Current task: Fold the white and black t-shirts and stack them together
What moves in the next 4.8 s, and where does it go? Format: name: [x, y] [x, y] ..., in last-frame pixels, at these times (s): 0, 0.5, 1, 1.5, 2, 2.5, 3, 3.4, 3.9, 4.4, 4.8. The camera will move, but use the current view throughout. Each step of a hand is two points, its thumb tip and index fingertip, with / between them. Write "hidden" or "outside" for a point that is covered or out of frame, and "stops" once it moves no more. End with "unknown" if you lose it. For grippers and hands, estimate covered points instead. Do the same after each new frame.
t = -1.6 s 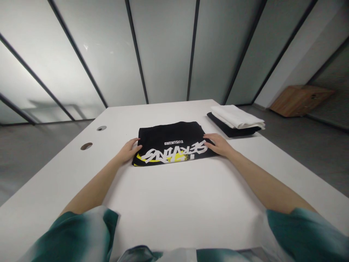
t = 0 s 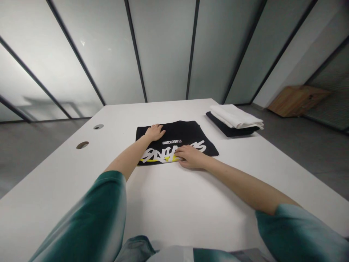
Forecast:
black t-shirt with white and yellow print: [172, 143] [171, 142] [171, 141] [170, 129] [173, 116] [173, 135] stops
left hand: [165, 130]/[163, 126] [172, 127]/[169, 124] [166, 126]/[163, 126] [151, 104]/[151, 104] [151, 126]/[151, 126] [154, 138]/[152, 135] [152, 140]/[154, 138] [151, 139]/[152, 138] [153, 141]/[154, 136] stops
right hand: [180, 162]/[174, 158] [180, 160]/[180, 163] [184, 149]/[179, 151] [198, 113]/[198, 110] [199, 125]/[199, 122] [195, 136]/[195, 136] stops

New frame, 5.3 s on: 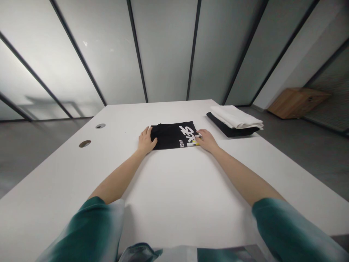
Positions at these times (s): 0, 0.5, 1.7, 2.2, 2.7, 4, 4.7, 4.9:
black t-shirt with white and yellow print: [174, 135] [174, 135] [174, 135] [174, 135] [174, 135] [166, 133] [168, 143] [167, 138]
left hand: [155, 138]/[153, 128] [155, 134]/[154, 132] [165, 140]/[161, 134] [159, 138]/[154, 130] [158, 137]/[154, 131] [176, 138]/[179, 141] [153, 152]/[155, 150] [154, 137]/[155, 137]
right hand: [196, 137]/[194, 133] [193, 139]/[192, 135] [189, 143]/[188, 137] [191, 139]/[192, 135] [195, 138]/[198, 138] [196, 138]/[194, 126] [189, 147]/[183, 146] [181, 129]/[179, 129]

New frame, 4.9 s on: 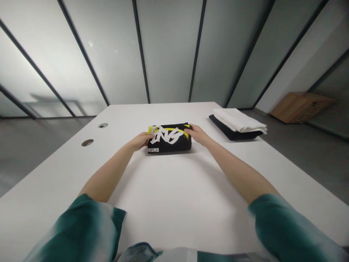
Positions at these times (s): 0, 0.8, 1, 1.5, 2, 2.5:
left hand: [156, 138]/[157, 138] [155, 134]/[152, 131] [165, 136]/[163, 130] [162, 142]/[161, 135] [155, 136]/[152, 135] [158, 139]/[156, 135]
right hand: [184, 131]/[181, 131] [181, 131]/[181, 128] [173, 133]/[172, 127] [174, 146]/[173, 138] [187, 137]/[186, 139] [182, 140]/[183, 139]

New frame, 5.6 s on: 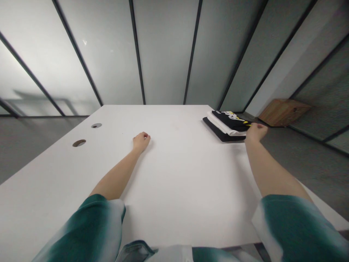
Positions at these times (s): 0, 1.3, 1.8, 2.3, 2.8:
left hand: [148, 137]/[149, 137] [156, 141]/[154, 137] [163, 145]/[157, 138] stops
right hand: [251, 123]/[256, 124] [191, 141]/[190, 138] [183, 146]/[187, 138] unknown

